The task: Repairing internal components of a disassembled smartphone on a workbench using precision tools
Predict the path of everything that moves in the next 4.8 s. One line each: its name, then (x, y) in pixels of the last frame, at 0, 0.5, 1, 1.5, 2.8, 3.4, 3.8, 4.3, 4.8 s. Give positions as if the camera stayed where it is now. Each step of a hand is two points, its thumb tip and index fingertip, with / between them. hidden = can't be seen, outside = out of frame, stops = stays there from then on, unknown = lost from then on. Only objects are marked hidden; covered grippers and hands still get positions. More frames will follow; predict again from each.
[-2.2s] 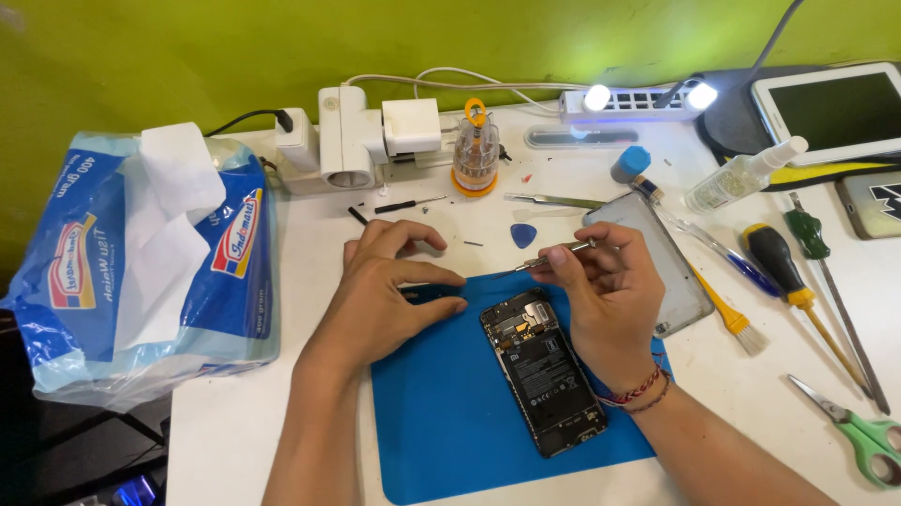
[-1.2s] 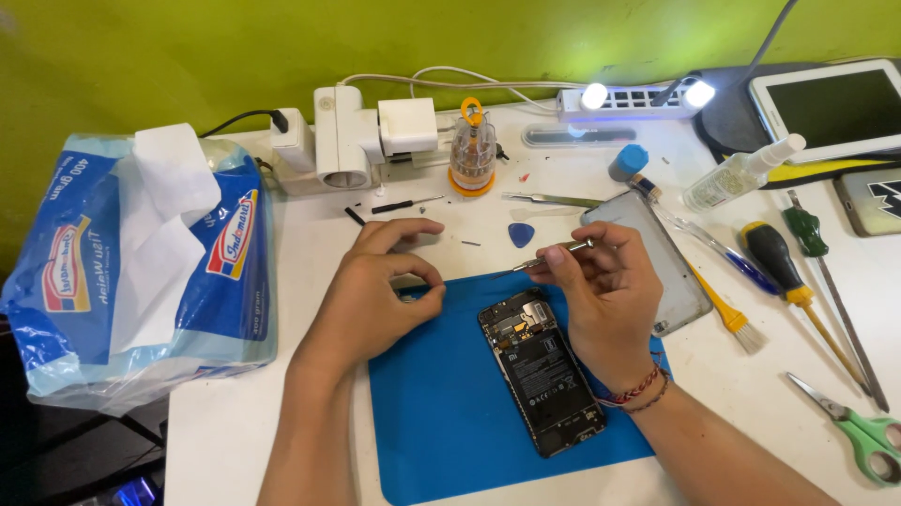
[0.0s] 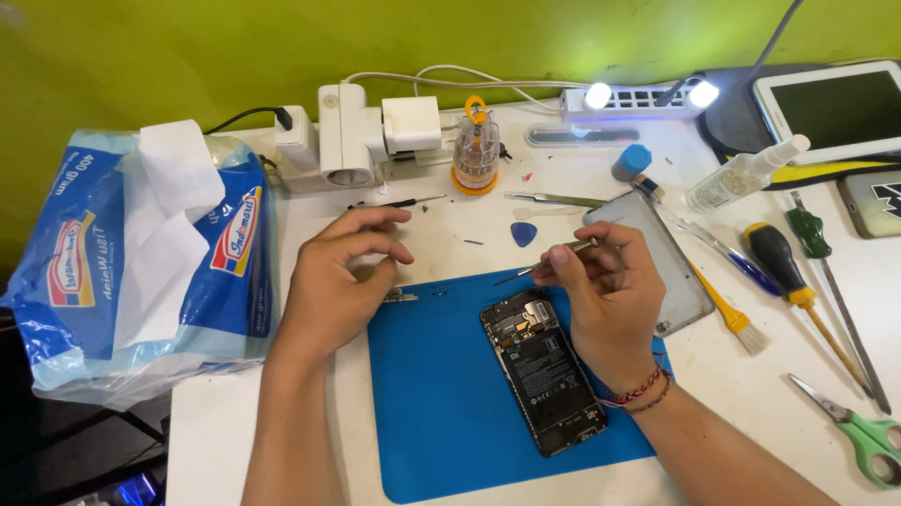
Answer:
silver precision screwdriver: (546, 263) (544, 264) (545, 263) (544, 264) (541, 265) (543, 264) (560, 263) (597, 275) hidden
small silver metal bracket: (398, 295) (395, 293) (394, 296) (392, 293) hidden hidden (391, 257) stops
left hand: (387, 269)/(411, 265) (403, 302)/(410, 280) (382, 262)/(386, 252) (410, 301)/(408, 273) (419, 300)/(425, 293) (417, 268)/(428, 265) (499, 294)/(492, 284) (542, 345)/(500, 299) (542, 355)/(499, 298)
right hand: (560, 248)/(581, 238) (560, 250)/(581, 237) (559, 251)/(580, 238) (558, 248)/(578, 237) (556, 248)/(576, 238) (557, 249)/(576, 238) (577, 241)/(581, 215) (615, 236)/(608, 208) (571, 267)/(550, 255)

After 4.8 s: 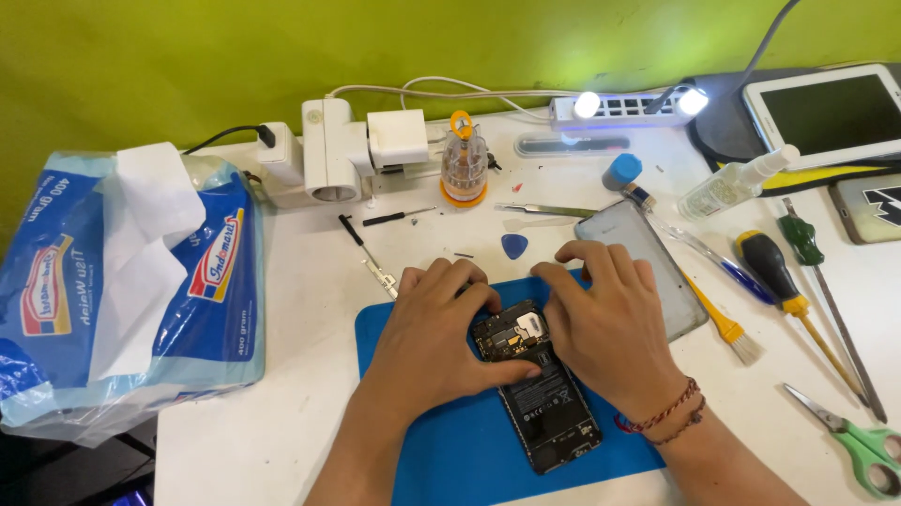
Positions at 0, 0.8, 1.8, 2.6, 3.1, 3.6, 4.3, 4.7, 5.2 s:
black plastic motherboard cover: (507, 313) (501, 318) (510, 294) (503, 283) (499, 281) (501, 278) (492, 263) (503, 269) (511, 273)
gray phone back cover: (649, 263) (649, 263) (649, 263) (649, 263) (649, 263) (649, 263) (649, 263) (649, 263) (651, 238)
left hand: (535, 372)/(491, 314) (530, 403)/(498, 313) (485, 280)/(481, 309) (499, 296)/(498, 273) (500, 299)/(496, 267) (488, 289)/(489, 269) (471, 271)/(473, 254) (488, 281)/(486, 261) (496, 287)/(497, 264)
right hand: (563, 281)/(541, 269) (510, 310)/(523, 304) (520, 303)/(524, 280) (527, 280)/(527, 260) (532, 276)/(529, 261) (529, 278)/(521, 260) (534, 277)/(524, 267) (558, 288)/(549, 282) (604, 270)/(589, 265)

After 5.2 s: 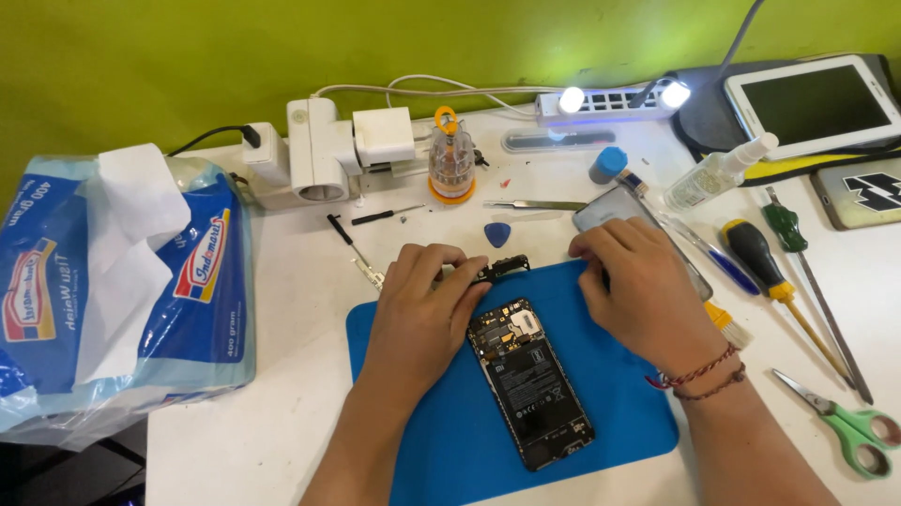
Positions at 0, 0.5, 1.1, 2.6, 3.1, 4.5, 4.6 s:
silver precision screwdriver: hidden hidden hidden hidden hidden (554, 273) (551, 291)
black plastic motherboard cover: (500, 267) (514, 278) (560, 275) (550, 280) stops
gray phone back cover: (633, 225) (660, 244) stops
left hand: (485, 281)/(485, 258) (494, 288)/(497, 265) (500, 295)/(490, 252) (478, 268)/(468, 237) (475, 266)/(461, 238) (520, 341)/(505, 261) (518, 342)/(505, 262)
right hand: (592, 262)/(577, 258) (530, 280)/(524, 254) (574, 277)/(573, 266) (604, 255)/(618, 256) (612, 244)/(623, 242) (539, 275)/(545, 266) (537, 292)/(541, 282)

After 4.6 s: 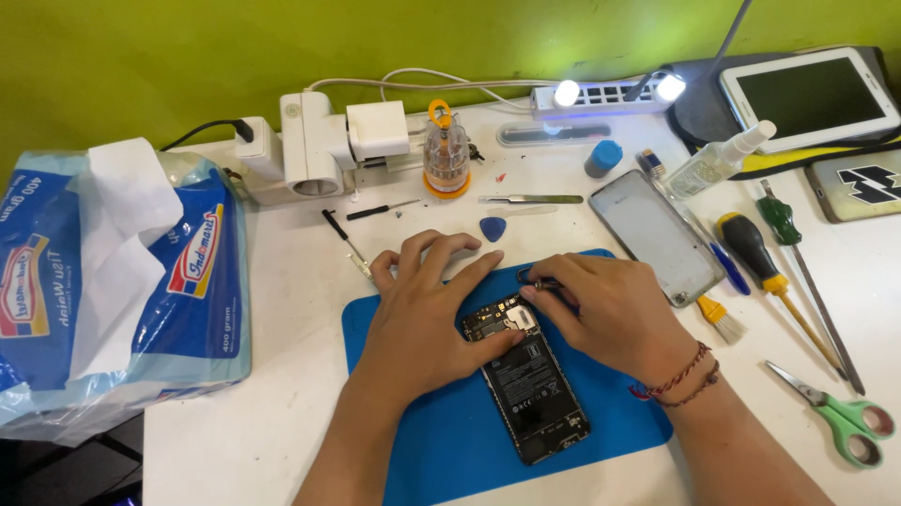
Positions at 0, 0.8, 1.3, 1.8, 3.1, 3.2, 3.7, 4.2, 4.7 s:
silver precision screwdriver: (546, 285) (557, 301) (539, 317) (544, 307) (560, 313) (560, 314) (549, 318) (572, 278) (506, 345)
opened black smartphone: (525, 378) (525, 379) (518, 383) (514, 381) (521, 377) (519, 378) (494, 372) stops
left hand: (513, 336)/(500, 256) (444, 315)/(435, 350) (446, 351)/(466, 377) (438, 347)/(467, 363) (441, 339)/(470, 333) (439, 338)/(471, 331) (417, 325)/(451, 335) (434, 317)/(451, 295) (442, 369)/(475, 341)
right hand: (532, 286)/(536, 276) (546, 294)/(554, 302) (529, 316)/(542, 330) (524, 298)/(550, 326) (552, 319)/(548, 331) (554, 320)/(545, 330) (530, 320)/(519, 322) (562, 266)/(535, 281) (496, 335)/(471, 332)

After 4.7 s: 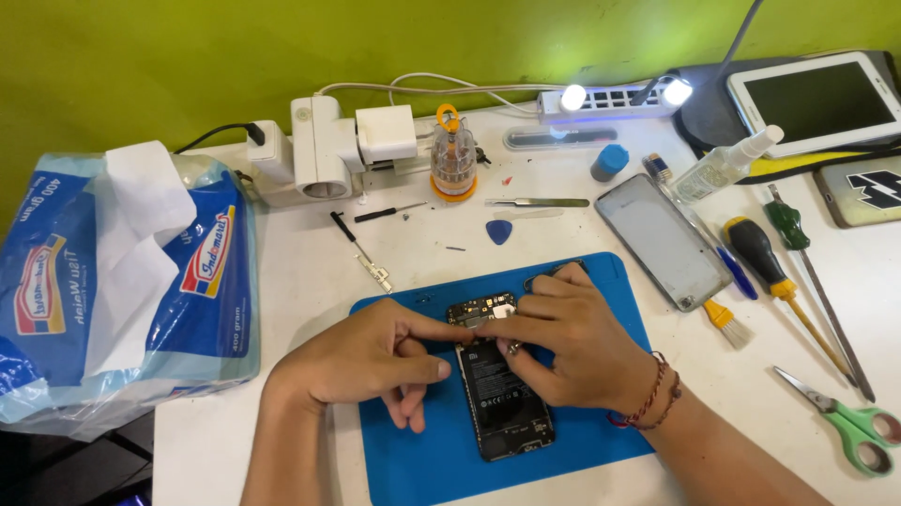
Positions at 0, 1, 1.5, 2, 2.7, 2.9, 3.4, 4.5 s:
silver precision screwdriver: (514, 347) (514, 364) (518, 361) (528, 334) (524, 330) hidden hidden hidden
left hand: (450, 370)/(482, 343) (447, 350)/(465, 346) (446, 342)/(467, 296) (446, 345)/(473, 301) (454, 358)/(470, 313) (457, 380)/(468, 318) (465, 384)/(463, 322) (463, 384)/(462, 324)
right hand: (504, 337)/(479, 334) (499, 344)/(467, 339) (517, 337)/(473, 337) (520, 304)/(497, 293) (500, 312)/(486, 290) (470, 348)/(474, 298) (466, 376)/(481, 304) (466, 369)/(480, 306)

